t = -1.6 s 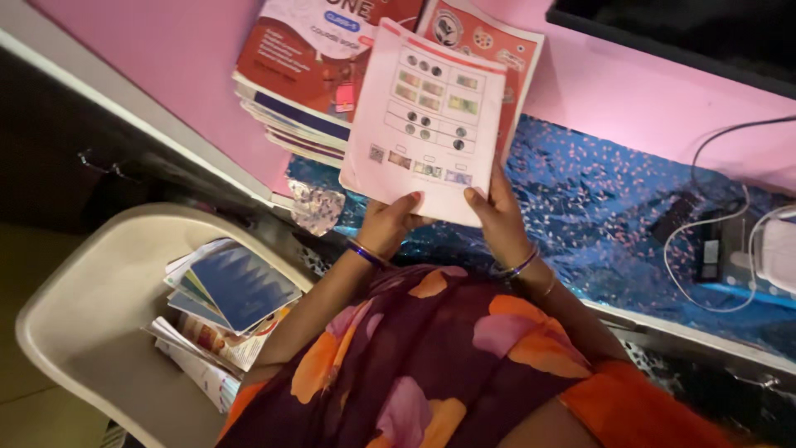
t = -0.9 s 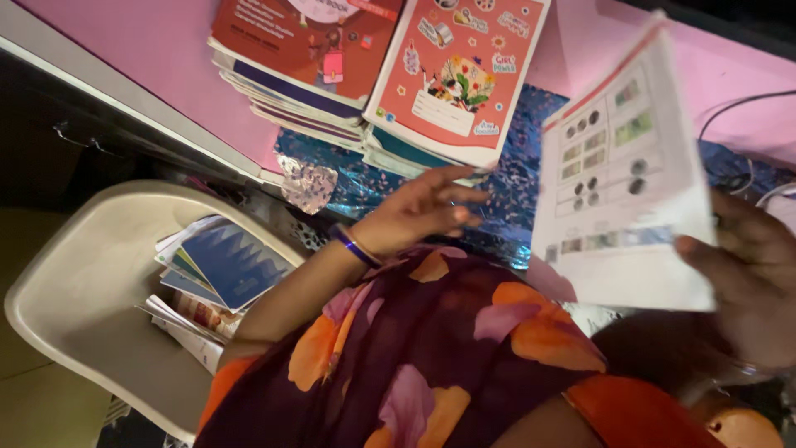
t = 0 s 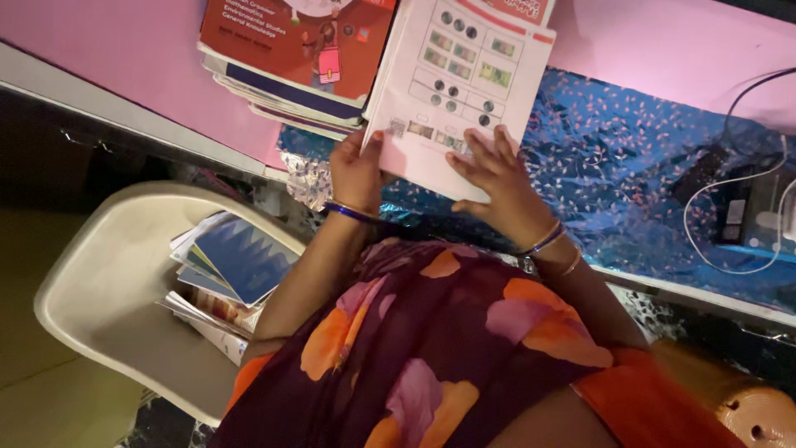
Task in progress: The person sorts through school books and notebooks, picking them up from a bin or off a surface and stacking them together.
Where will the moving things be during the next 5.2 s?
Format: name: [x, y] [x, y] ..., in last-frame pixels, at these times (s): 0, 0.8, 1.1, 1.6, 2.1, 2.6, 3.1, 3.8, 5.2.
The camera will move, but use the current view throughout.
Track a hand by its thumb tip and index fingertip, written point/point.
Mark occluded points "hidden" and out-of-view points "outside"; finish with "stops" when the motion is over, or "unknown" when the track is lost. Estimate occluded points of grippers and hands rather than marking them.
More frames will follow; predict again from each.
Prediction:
white worksheet booklet with coin and banknote pictures: [460, 93] [465, 67] [463, 71] [462, 73] [468, 77] [474, 67] stops
thick English question bank book: [216, 306] [216, 306] [216, 306] [216, 306] [216, 306] [216, 306] [216, 306] [167, 303] [183, 326]
left hand: [377, 135]/[386, 132] [383, 139]/[382, 117] [381, 139]/[386, 116] [380, 134]/[388, 106] [377, 150]/[385, 109] [356, 212]/[347, 176] [292, 302]/[245, 315] [275, 245]/[264, 264] [277, 296]/[260, 318]
right hand: [456, 217]/[448, 159] [455, 186]/[458, 125] [455, 186]/[467, 116] [445, 176]/[472, 111] [444, 186]/[474, 111] [417, 203]/[442, 145] [363, 263]/[357, 204] [364, 300]/[354, 247] [327, 321]/[325, 289]

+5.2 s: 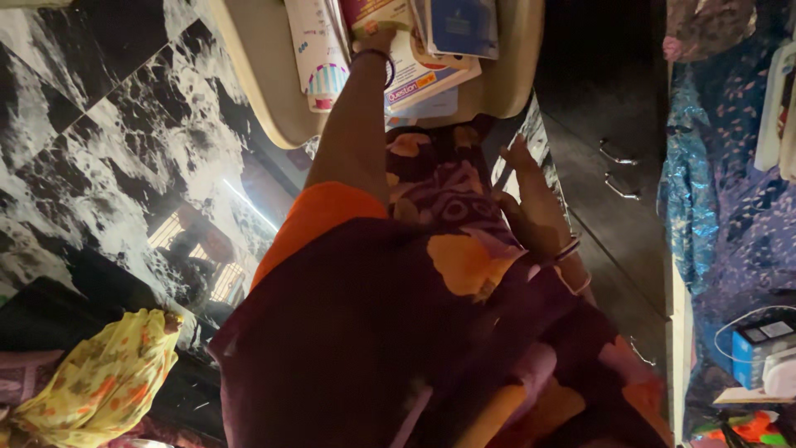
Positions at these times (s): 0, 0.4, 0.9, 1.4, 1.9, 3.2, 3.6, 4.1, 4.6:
thick English question bank book: [396, 37] [411, 34] [444, 37] [768, 190] outside outside outside outside outside
left hand: [394, 20]/[353, 15] [383, 12]/outside outside [429, 61]/outside [584, 97]/[609, 54] [694, 45]/[715, 75] outside [604, 242]/[661, 220] [587, 279]/[646, 263]
right hand: [495, 196]/[510, 148] [495, 195]/[506, 150] [502, 196]/[528, 144] [546, 190]/[609, 117] [636, 261]/[637, 185] [776, 299]/outside [755, 288]/[741, 226] [708, 356]/[743, 350] outside

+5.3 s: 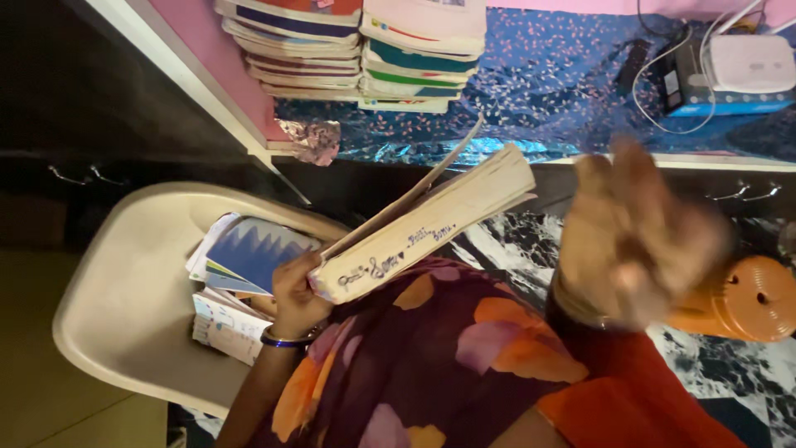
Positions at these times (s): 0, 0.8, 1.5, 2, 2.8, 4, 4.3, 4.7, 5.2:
thick English question bank book: [423, 221] [406, 165] [396, 49] [389, 5] [399, 15] [399, 16] [386, 39] [314, 165] [440, 260]
left hand: [341, 275]/[329, 248] [374, 236]/[338, 183] [360, 168]/[305, 87] [345, 125]/[309, 83] [341, 121]/[338, 72] [325, 91]/[345, 74] [328, 134]/[305, 142] [243, 213]/[230, 258] [329, 358]/[298, 302]
right hand: [618, 300]/[638, 239] [447, 203]/[433, 176] [459, 77]/[448, 52] [433, 23]/[436, 18] [462, 19]/[471, 40] [476, 44]/[475, 48] [469, 46]/[461, 36] [410, 124]/[399, 98] [430, 223]/[426, 188]

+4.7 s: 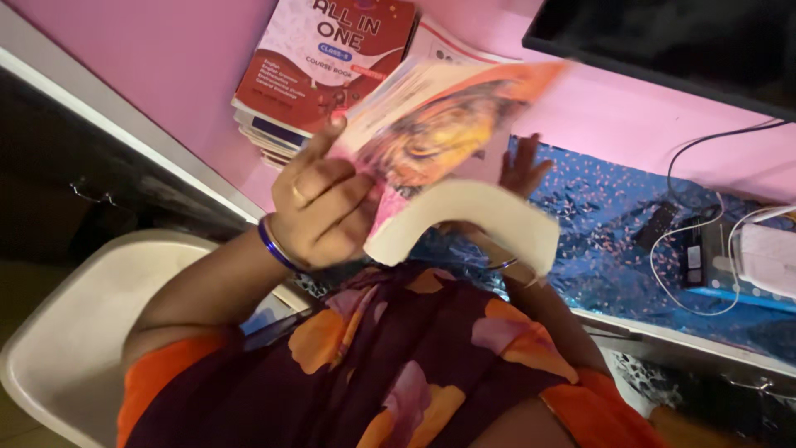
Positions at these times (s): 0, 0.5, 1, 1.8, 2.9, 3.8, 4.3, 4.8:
thick English question bank book: [442, 156] [483, 276] [472, 179] [471, 113] [464, 116] hidden hidden hidden
left hand: [381, 178]/[366, 202] [408, 295]/[398, 247] [415, 191]/[389, 151] [447, 163]/[423, 128] [432, 163]/[416, 129] [298, 383]/[281, 387] [303, 332]/[264, 340] [275, 318]/[262, 330]
right hand: [467, 187]/[461, 168] [467, 267]/[469, 238] [510, 186]/[501, 179] [511, 112]/[523, 110] [487, 143]/[498, 120] [326, 346]/[302, 311] [357, 348]/[341, 316] [366, 357]/[352, 330]

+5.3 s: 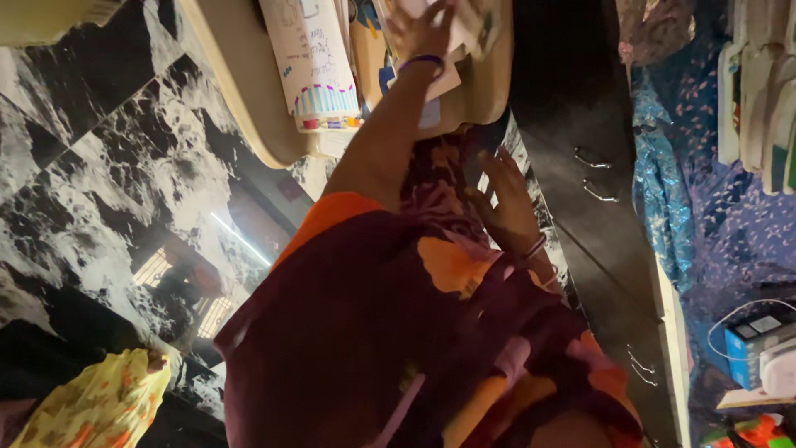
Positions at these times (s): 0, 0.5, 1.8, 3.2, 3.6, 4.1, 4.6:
LEAP notebooks with graduation cap cover: [383, 60] [372, 58] [760, 282] hidden outside outside outside
blue zigzag-cover notebook with thin booklets: [468, 20] [453, 37] stops
left hand: [451, 14]/[437, 3] [369, 41]/[362, 45] [513, 84]/[535, 61] [710, 151]/[727, 201] [756, 115]/outside [773, 213]/[791, 152] [780, 214]/outside
right hand: [467, 194]/[483, 156] [461, 197]/[474, 162] [646, 171]/[669, 138] [650, 313]/[746, 295] [756, 253]/outside [759, 274]/[774, 263] outside

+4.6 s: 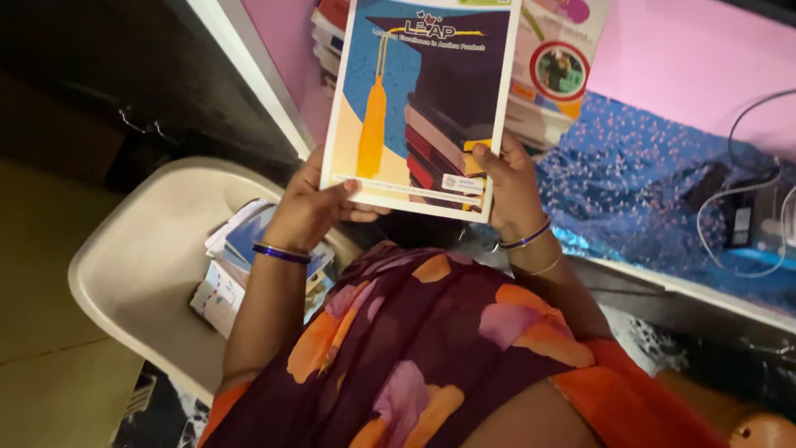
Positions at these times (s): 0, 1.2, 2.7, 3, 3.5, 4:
thick English question bank book: [560, 50] [560, 50] [504, 73] [514, 64] [527, 76] [527, 76]
LEAP notebooks with graduation cap cover: [423, 100] [337, 34] [324, 41] [335, 27] [357, 83] [357, 83]
left hand: [354, 181]/[356, 140] [327, 106]/[334, 122] [260, 120]/[238, 101] [266, 105]/[253, 87] [283, 135]/[284, 121] [336, 266]/[332, 279]
right hand: [479, 146]/[476, 136] [529, 91]/[580, 65] [547, 82]/[569, 43] [554, 67]/[575, 38] [539, 83]/[571, 40] [368, 201]/[394, 135]

